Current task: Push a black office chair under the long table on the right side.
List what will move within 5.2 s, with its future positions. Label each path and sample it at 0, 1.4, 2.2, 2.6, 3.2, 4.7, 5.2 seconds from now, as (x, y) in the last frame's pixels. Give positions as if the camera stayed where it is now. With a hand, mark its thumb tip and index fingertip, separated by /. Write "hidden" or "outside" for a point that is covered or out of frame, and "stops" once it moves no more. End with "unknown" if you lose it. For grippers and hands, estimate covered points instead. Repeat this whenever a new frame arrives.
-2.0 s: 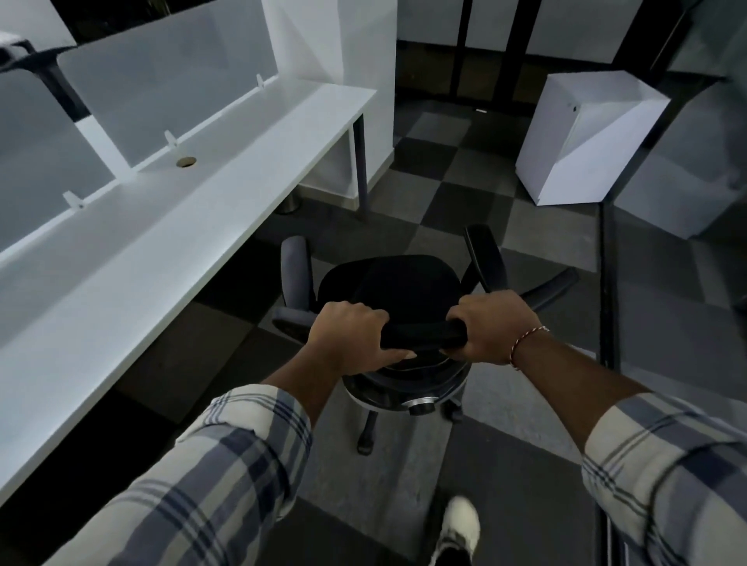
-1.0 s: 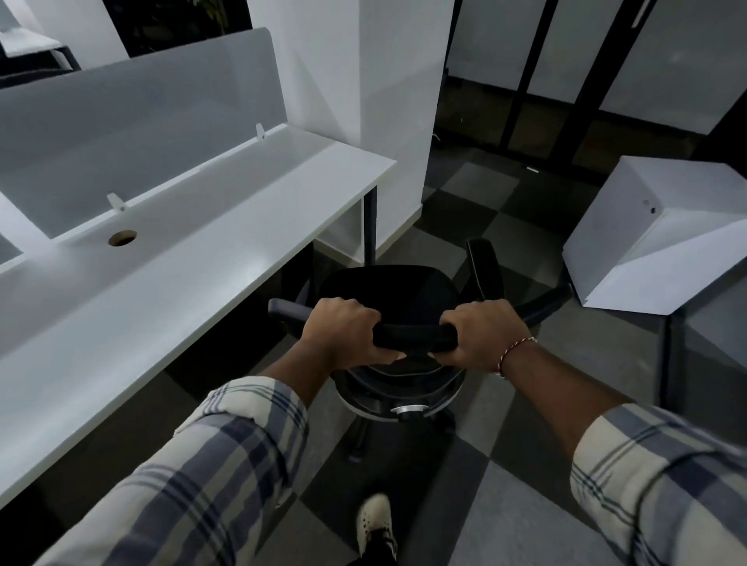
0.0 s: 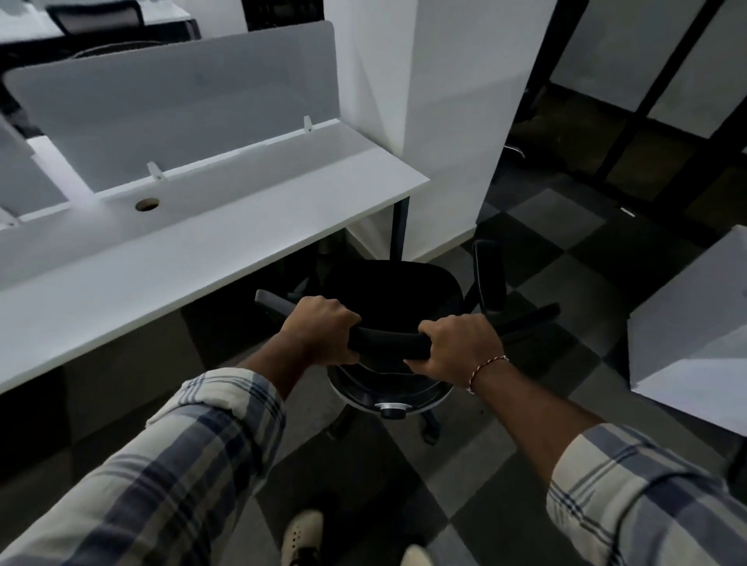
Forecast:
black mesh-back office chair: (391, 330) (426, 472) (423, 331) (365, 272) (338, 237) (277, 325) hidden
left hand: (358, 349)/(352, 330) (431, 490)/(403, 465) (425, 350)/(398, 338) (363, 292)/(339, 282) (327, 251)/(309, 243) outside outside
right hand: (406, 358)/(426, 340) (488, 477)/(510, 448) (463, 334)/(468, 308) (397, 279)/(405, 257) (363, 241)/(368, 219) outside outside

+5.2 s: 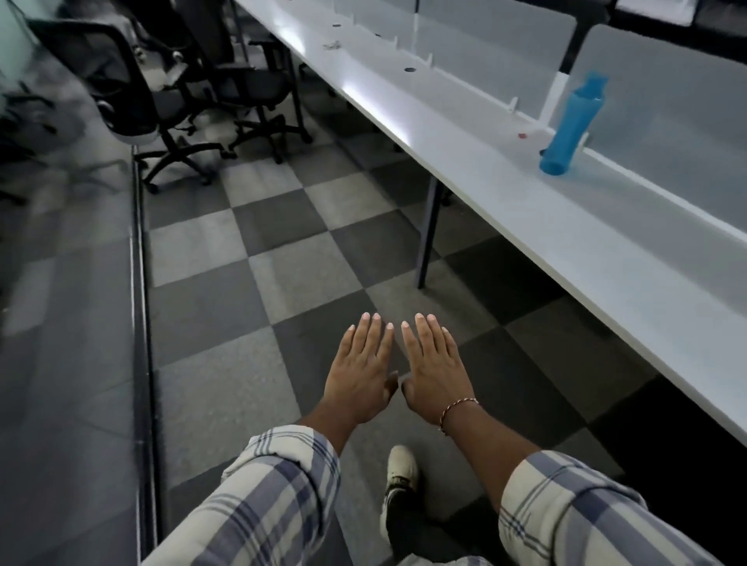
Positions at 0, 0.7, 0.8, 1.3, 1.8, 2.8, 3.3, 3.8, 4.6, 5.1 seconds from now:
black mesh-back office chair: (126, 96) (126, 96) (126, 96) (126, 96) (126, 96) (126, 96) (126, 96) (136, 95) (142, 100) (152, 107)
left hand: (398, 372)/(385, 323) (313, 230)/(297, 201) (298, 223)/(283, 195) (232, 163)/(219, 140) (200, 123)/(187, 106) (125, 62)/(115, 51) (107, 53)/(95, 35) (73, 37)/(68, 20) (75, 34)/(71, 29) (94, 40)/(87, 33)
right hand: (403, 372)/(407, 320) (322, 230)/(309, 195) (308, 220)/(294, 186) (237, 163)/(226, 132) (201, 122)/(190, 97) (128, 63)/(118, 42) (111, 46)/(98, 26) (75, 29)/(67, 13) (97, 32)/(96, 31) (118, 37)/(116, 33)

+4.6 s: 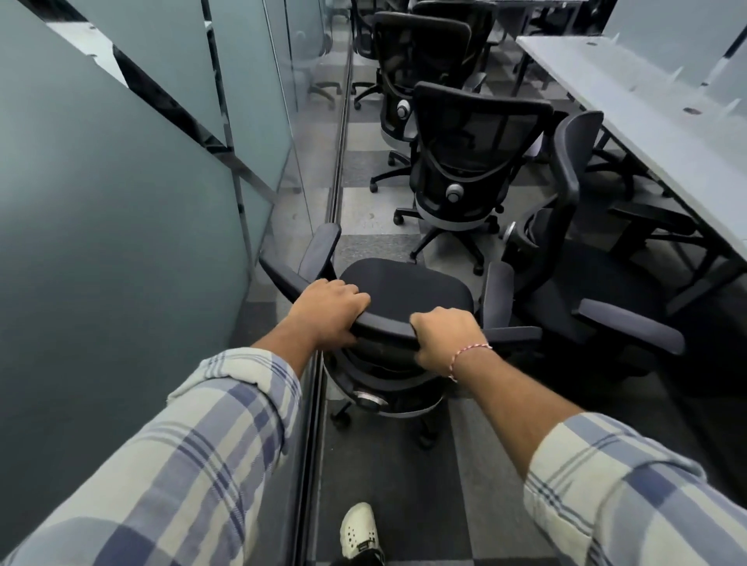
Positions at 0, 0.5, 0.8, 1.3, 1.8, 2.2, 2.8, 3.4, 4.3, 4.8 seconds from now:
black mesh-back office chair: (394, 327) (414, 365) (436, 409) (477, 502) outside outside outside outside outside outside
left hand: (360, 334)/(357, 312) (422, 421)/(410, 396) (476, 532)/(457, 500) outside outside outside outside outside unknown
right hand: (422, 344)/(419, 333) (498, 427)/(500, 414) (537, 546)/(573, 527) outside outside outside unknown

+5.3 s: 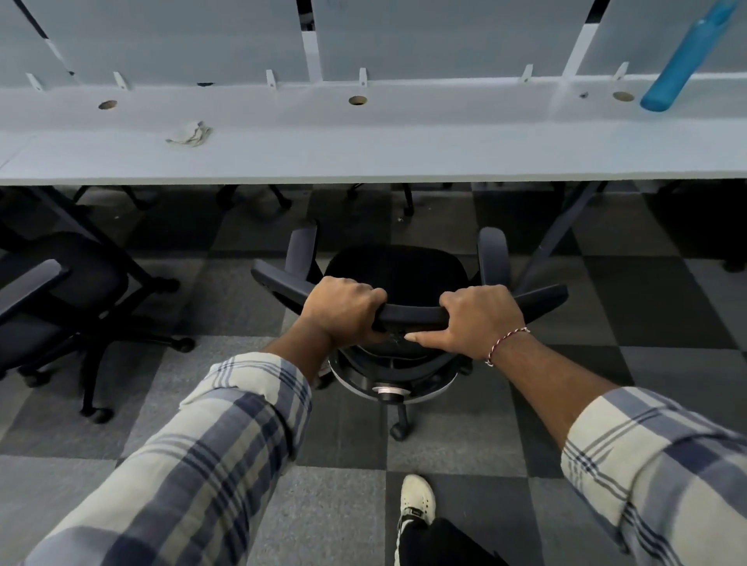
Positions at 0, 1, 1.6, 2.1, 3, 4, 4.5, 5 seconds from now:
black mesh-back office chair: (394, 317) (343, 322) (332, 447) (309, 446) (506, 402) outside outside outside
left hand: (392, 323)/(371, 308) (327, 332)/(321, 309) (308, 446)/(323, 411) (282, 409)/(291, 385) (486, 380)/(491, 355) outside outside outside
right hand: (409, 335)/(453, 315) (330, 344)/(383, 347) (305, 484)/(377, 504) (298, 491)/(350, 491) (535, 460)/(568, 470) outside outside outside

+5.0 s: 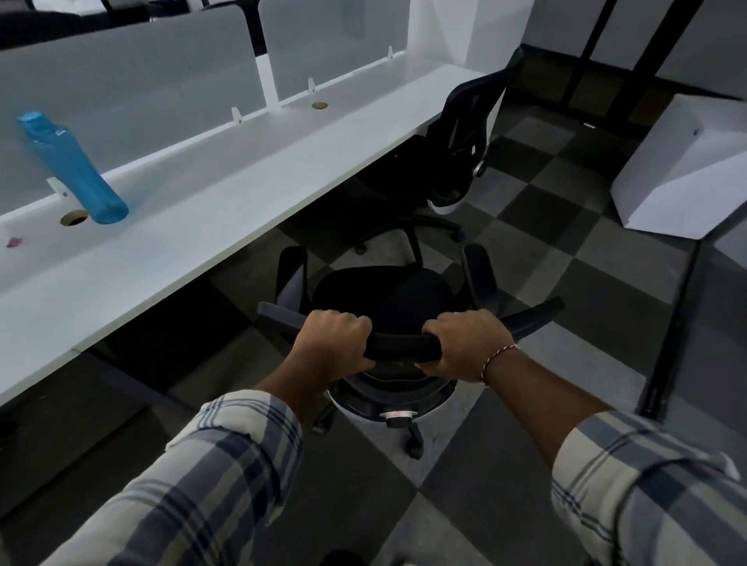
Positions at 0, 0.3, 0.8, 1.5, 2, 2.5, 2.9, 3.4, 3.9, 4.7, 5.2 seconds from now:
black mesh-back office chair: (391, 342) (396, 314) (398, 289) (397, 330) (397, 320) (383, 314) (327, 304) (278, 294) (272, 288) (269, 280) (269, 280)
left hand: (377, 352)/(360, 334) (398, 293)/(383, 279) (416, 255)/(406, 242) (484, 326)/(467, 319) (481, 292)/(464, 286) (463, 266)/(446, 263) (373, 252)/(352, 245) (264, 240)/(247, 226) (252, 230)/(218, 199) (353, 333)/(310, 311) (276, 541)/(200, 548)
right hand: (417, 359)/(429, 340) (434, 298)/(443, 281) (463, 254)/(459, 245) (528, 309)/(520, 301) (521, 277)/(501, 266) (495, 249)/(478, 241) (407, 233)/(393, 222) (304, 212)/(294, 201) (293, 214)/(269, 173) (365, 320)/(322, 300) (271, 494)/(193, 506)

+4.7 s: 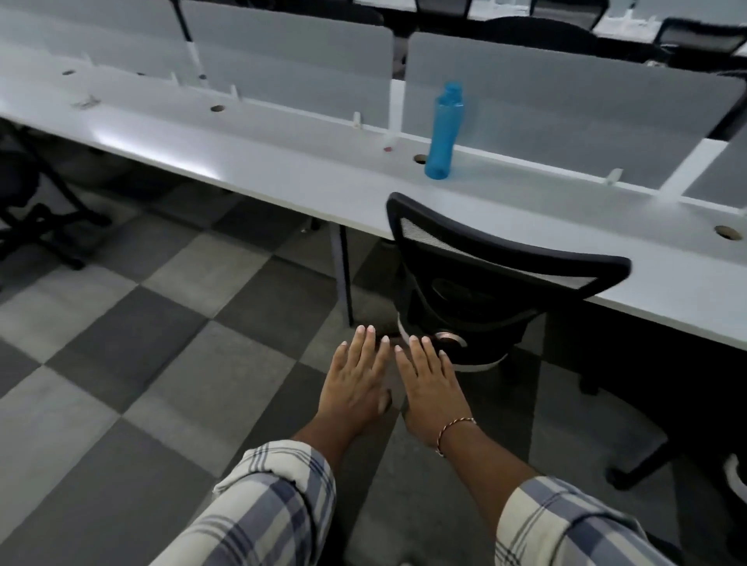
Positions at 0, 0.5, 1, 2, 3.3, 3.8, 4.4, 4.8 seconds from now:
black mesh-back office chair: (16, 187) (16, 187) (16, 187) (16, 187) (16, 187) outside outside outside
left hand: (384, 387)/(383, 334) (214, 392)/(207, 342) (79, 341)/(57, 306) outside outside outside outside outside
right hand: (405, 395)/(399, 340) (240, 373)/(222, 323) (100, 336)/(72, 294) outside outside outside outside outside

